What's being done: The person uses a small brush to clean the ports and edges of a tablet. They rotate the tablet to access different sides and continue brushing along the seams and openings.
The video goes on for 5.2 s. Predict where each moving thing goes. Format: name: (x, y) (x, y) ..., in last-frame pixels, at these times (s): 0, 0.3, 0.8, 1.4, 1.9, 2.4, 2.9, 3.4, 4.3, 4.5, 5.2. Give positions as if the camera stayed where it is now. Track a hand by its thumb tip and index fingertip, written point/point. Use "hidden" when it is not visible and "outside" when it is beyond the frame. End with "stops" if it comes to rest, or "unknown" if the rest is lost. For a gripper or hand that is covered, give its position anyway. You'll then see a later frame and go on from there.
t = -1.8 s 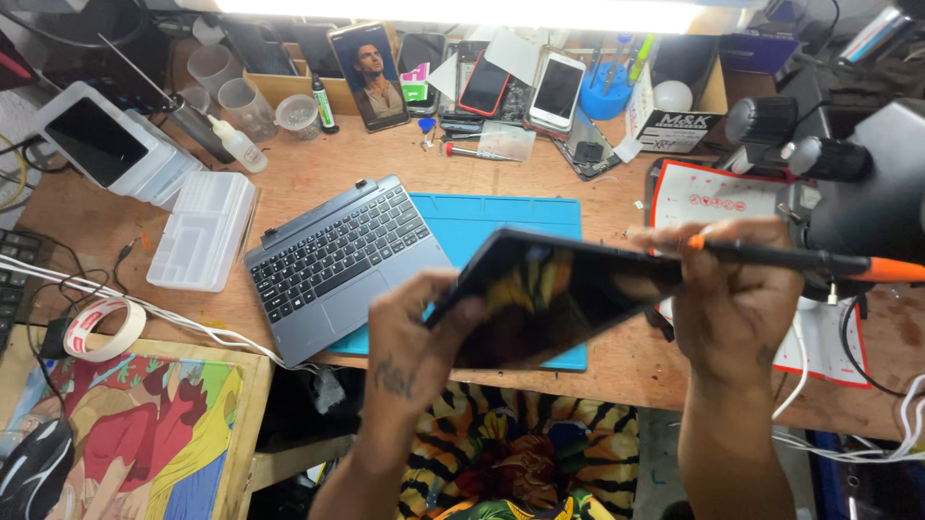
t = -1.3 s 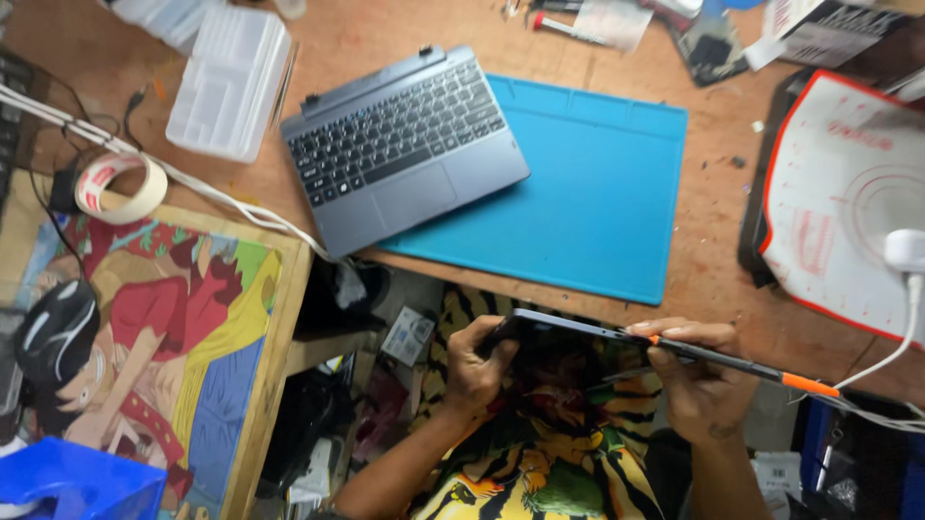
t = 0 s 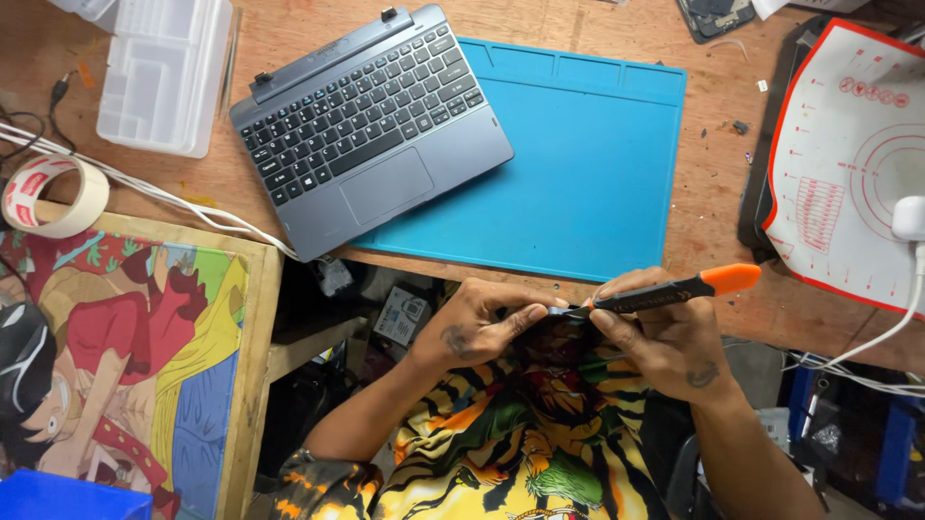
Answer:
dark gray tablet: (561, 321) (562, 330) (556, 334) (565, 343) (569, 343) (568, 335) (572, 339) (578, 338) (574, 331) (577, 330) (585, 325)
black hand tool with orange end: (669, 293) (671, 305) (656, 343) (674, 347) (682, 319) (656, 401) (679, 380) (688, 325) (633, 412) (658, 407) (650, 405)
left hand: (546, 314)/(561, 304) (546, 323)/(562, 313) (539, 329)/(555, 317) (544, 338)/(556, 328) (539, 338)/(551, 330) (535, 331)/(546, 323) (535, 333)/(547, 326) (531, 331)/(543, 325) (526, 327)/(538, 322) (526, 328)/(538, 325) (525, 323)/(536, 315)
right hand: (602, 318)/(606, 302) (599, 331)/(606, 311) (581, 345)/(587, 323) (599, 359)/(599, 338) (612, 348)/(615, 330) (599, 372)/(599, 345) (609, 366)/(610, 345) (623, 345)/(622, 329) (606, 384)/(602, 354) (607, 372)/(607, 350) (615, 379)/(615, 348)

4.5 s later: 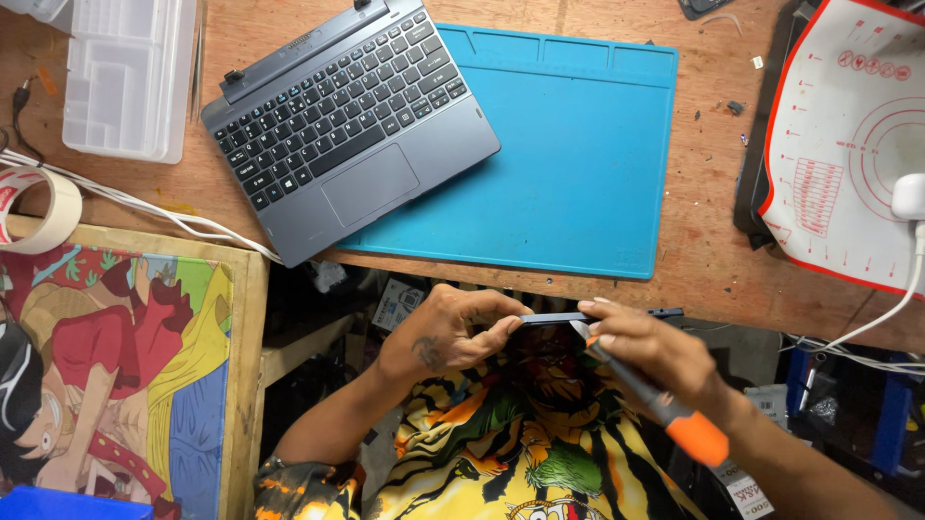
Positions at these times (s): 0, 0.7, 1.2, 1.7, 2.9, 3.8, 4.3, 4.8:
dark gray tablet: (568, 321) (577, 315) (580, 315) (574, 322) (585, 319) (586, 326) (603, 340) (593, 327)
black hand tool with orange end: (653, 396) (645, 393) (681, 344) (669, 289) (671, 395) (677, 266) (723, 333) (688, 400)
left hand: (516, 321)/(528, 316) (515, 316)/(526, 306) (563, 304)/(573, 294) (563, 314)/(564, 304) (553, 317)/(548, 315) (560, 324)/(571, 321) (577, 336)/(575, 335) (561, 321)/(565, 320)
right hand: (601, 362)/(599, 341) (609, 368)/(607, 337) (622, 332)/(618, 317) (612, 322)/(615, 306) (639, 365)/(637, 339) (633, 316)/(638, 307) (655, 348)/(650, 333) (639, 367)/(642, 345)

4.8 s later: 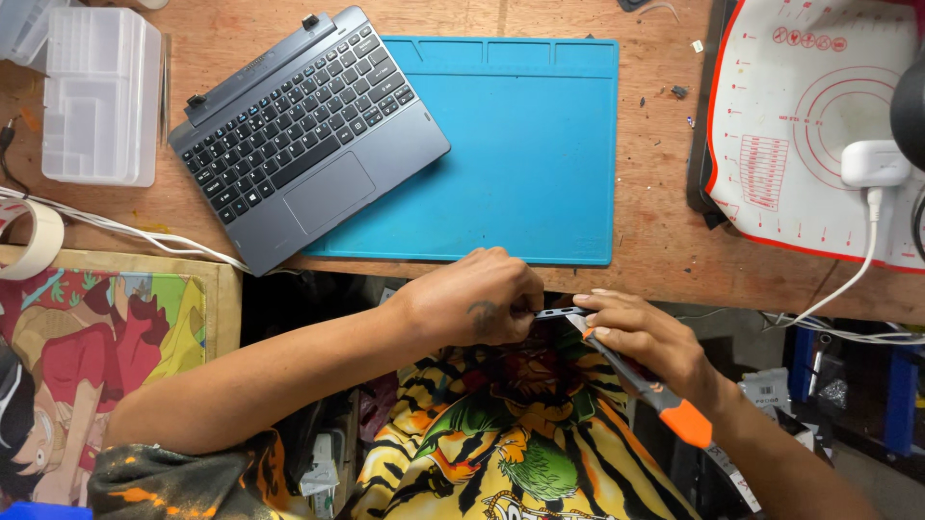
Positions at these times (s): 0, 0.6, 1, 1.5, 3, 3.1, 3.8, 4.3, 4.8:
black hand tool with orange end: (646, 384) (667, 308) (640, 264) (646, 274) (676, 307) (669, 301) (646, 380) (659, 295) (627, 252)
left hand: (518, 317)/(525, 316) (516, 318)/(517, 318) (519, 329)/(524, 324) (534, 332)/(554, 329) (520, 329)/(529, 323) (519, 329)/(527, 324) (516, 319)/(529, 317) (516, 331)/(522, 325) (514, 331)/(520, 327)
right hand: (600, 357)/(596, 333) (608, 323)/(604, 312) (603, 320)/(600, 309) (602, 323)/(602, 314) (617, 329)/(610, 312) (615, 326)/(607, 310) (608, 355)/(602, 326) (612, 327)/(610, 312) (595, 315)/(602, 306)

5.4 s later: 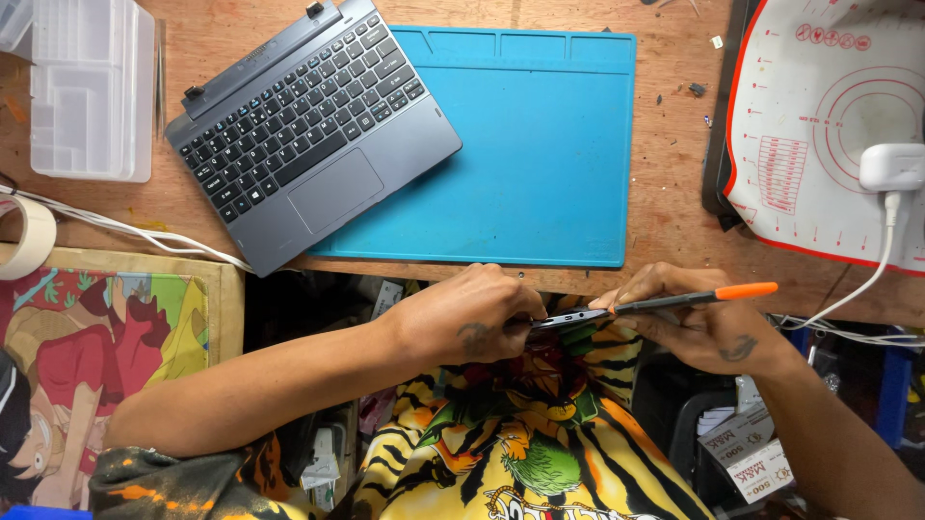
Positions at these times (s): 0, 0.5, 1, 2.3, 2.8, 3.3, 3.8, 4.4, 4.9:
dark gray tablet: (554, 328) (549, 322) (548, 324) (530, 327) (529, 330) (533, 333) (504, 324) (533, 352) (547, 350)
black hand tool with orange end: (688, 299) (667, 378) (676, 377) (655, 363) (668, 346) (603, 245) (630, 298) (629, 364) (587, 368)
left hand: (515, 330)/(522, 328) (511, 327)/(520, 326) (511, 329)/(529, 325) (483, 334)/(504, 322) (485, 341)/(505, 327) (483, 338)/(509, 324) (456, 343)/(475, 318) (469, 377)/(479, 348) (477, 361)/(496, 333)
right hand: (625, 324)/(623, 309) (614, 356)/(615, 329) (622, 357)/(618, 326) (598, 344)/(596, 324) (598, 340)/(592, 323) (581, 310)/(585, 304) (587, 326)/(588, 316) (566, 366)/(587, 361) (543, 376)/(558, 363)

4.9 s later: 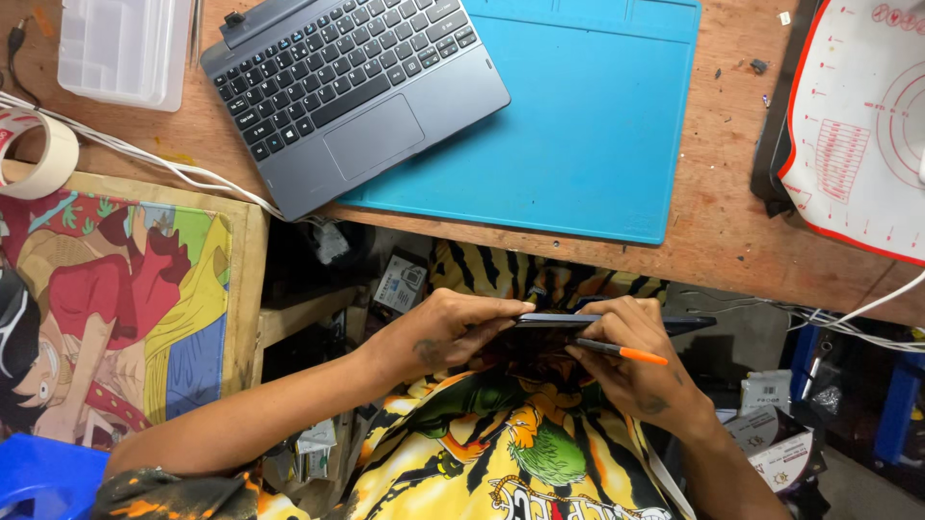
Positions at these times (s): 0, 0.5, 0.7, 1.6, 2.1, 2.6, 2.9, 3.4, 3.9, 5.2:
dark gray tablet: (581, 326) (575, 328) (566, 328) (566, 332) (571, 331) (553, 340) (559, 337) (555, 340) (543, 340) (554, 342)
black hand tool with orange end: (619, 350) (612, 346) (645, 335) (612, 326) (583, 396) (599, 308) (592, 380) (592, 315) (570, 299) (588, 318)
left hand: (510, 328)/(533, 303) (508, 326)/(522, 316) (506, 330)/(520, 316) (499, 333)/(516, 318) (499, 334)/(511, 323) (495, 341)/(507, 330) (490, 337)/(501, 328) (491, 342)/(500, 332) (488, 342)/(496, 331) (477, 341)/(488, 333)
right hand: (571, 353)/(589, 341) (572, 361)/(584, 346) (574, 347)/(583, 333) (548, 341)/(555, 328) (540, 359)/(543, 343) (552, 343)/(556, 328) (546, 360)/(546, 340) (544, 345)/(548, 331) (535, 338)/(546, 324) (546, 343)/(552, 331)

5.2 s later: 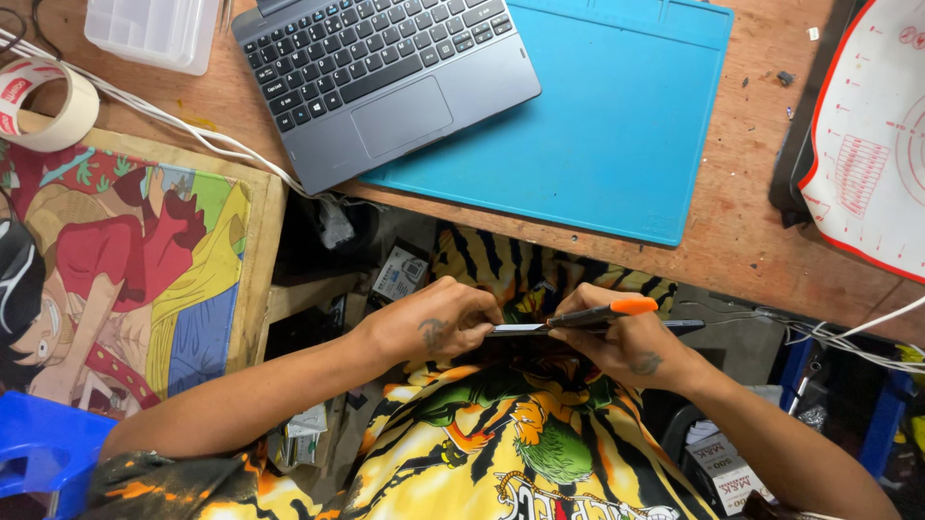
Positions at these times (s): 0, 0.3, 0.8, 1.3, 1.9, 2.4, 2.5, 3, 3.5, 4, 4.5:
dark gray tablet: (564, 335) (562, 333) (574, 324) (563, 332) (575, 325) (562, 323) (561, 326) (558, 328) (559, 327) (576, 320) (558, 327)
black hand tool with orange end: (600, 313) (588, 329) (573, 383) (600, 322) (571, 400) (603, 307) (610, 302) (611, 301) (610, 307) (579, 395) (620, 304)
left hand: (487, 330)/(497, 322) (486, 331)/(496, 321) (485, 323)/(494, 315) (486, 326)/(493, 320) (487, 325)/(493, 320) (502, 319)/(524, 315) (503, 320)/(523, 317) (510, 322)/(522, 322) stops
right hand: (556, 336)/(562, 324) (547, 337)/(552, 324) (547, 354)/(546, 334) (556, 340)/(559, 324) (553, 364)/(551, 343) (568, 332)/(569, 317) (571, 330)/(573, 315) (569, 331)/(571, 316) (569, 332)/(570, 315) (557, 354)/(561, 341) (577, 332)/(579, 317)

